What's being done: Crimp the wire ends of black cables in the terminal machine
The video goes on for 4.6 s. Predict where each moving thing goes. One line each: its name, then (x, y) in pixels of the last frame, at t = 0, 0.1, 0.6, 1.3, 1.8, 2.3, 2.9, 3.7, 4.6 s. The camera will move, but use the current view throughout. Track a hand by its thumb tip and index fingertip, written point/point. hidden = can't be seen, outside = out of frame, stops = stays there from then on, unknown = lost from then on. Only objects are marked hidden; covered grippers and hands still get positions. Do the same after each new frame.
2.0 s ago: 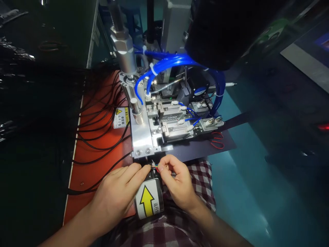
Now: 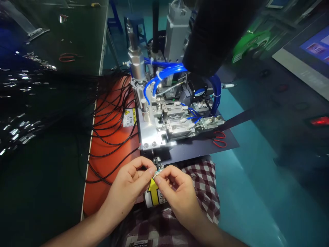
left hand: (156, 166)/(153, 174) (159, 168)/(156, 173) (158, 168)/(155, 174) (156, 167)/(152, 174) (157, 169)/(153, 177) (157, 169)/(154, 175) (163, 177)/(162, 179) (154, 167)/(157, 165) (148, 168)/(157, 159)
right hand: (156, 176)/(159, 185) (156, 177)/(159, 185) (156, 177)/(158, 185) (157, 177)/(158, 185) (162, 175)/(161, 173) (161, 172)/(162, 177) (162, 173)/(165, 181) (167, 159)/(169, 165) (163, 156)/(165, 162)

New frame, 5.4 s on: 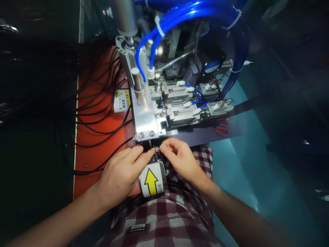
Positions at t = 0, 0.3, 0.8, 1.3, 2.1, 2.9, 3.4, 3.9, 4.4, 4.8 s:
black cable with colored wire ends: (94, 171) (93, 171) (88, 175) (89, 171) (85, 174) (81, 183) (78, 182) (79, 183) (85, 180) (90, 173)
left hand: (143, 160)/(153, 150) (146, 164)/(155, 152) (160, 166)/(160, 162) (156, 167)/(156, 159) (154, 172)/(156, 166) (158, 171)/(155, 172) (153, 166)/(150, 174) (156, 167)/(152, 173) (154, 168)/(152, 159) (144, 160)/(155, 151)
right hand: (161, 146)/(162, 152) (164, 149)/(165, 156) (160, 164)/(163, 172) (158, 165)/(159, 168) (160, 165)/(160, 173) (160, 167)/(161, 174) (155, 169)/(155, 169) (156, 164)/(160, 173) (163, 158)/(166, 166) (160, 147)/(163, 153)

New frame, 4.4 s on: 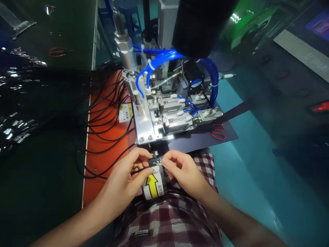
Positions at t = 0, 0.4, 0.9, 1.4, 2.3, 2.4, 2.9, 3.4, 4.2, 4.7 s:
black cable with colored wire ends: (99, 176) (102, 173) (103, 171) (103, 172) (101, 172) stops
left hand: (154, 167)/(153, 160) (146, 162)/(155, 155) (147, 161)/(155, 153) (148, 162)/(156, 154) (145, 163)/(152, 157) (144, 164)/(152, 157) (146, 164)/(152, 156) (145, 163)/(152, 157) stops
right hand: (161, 159)/(165, 166) (159, 151)/(162, 156) (159, 150)/(162, 156) (160, 150)/(163, 157) (159, 150)/(158, 154) (158, 150)/(157, 153) (156, 149)/(157, 153) (159, 148)/(159, 152) stops

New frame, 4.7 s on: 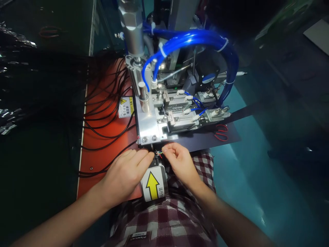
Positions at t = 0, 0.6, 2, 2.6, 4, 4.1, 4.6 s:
right hand: (163, 147)/(163, 152) (165, 147)/(163, 150) (169, 146)/(168, 152) (159, 151)/(160, 157) (160, 149)/(161, 153) (161, 149)/(162, 153) (163, 156)/(163, 161)

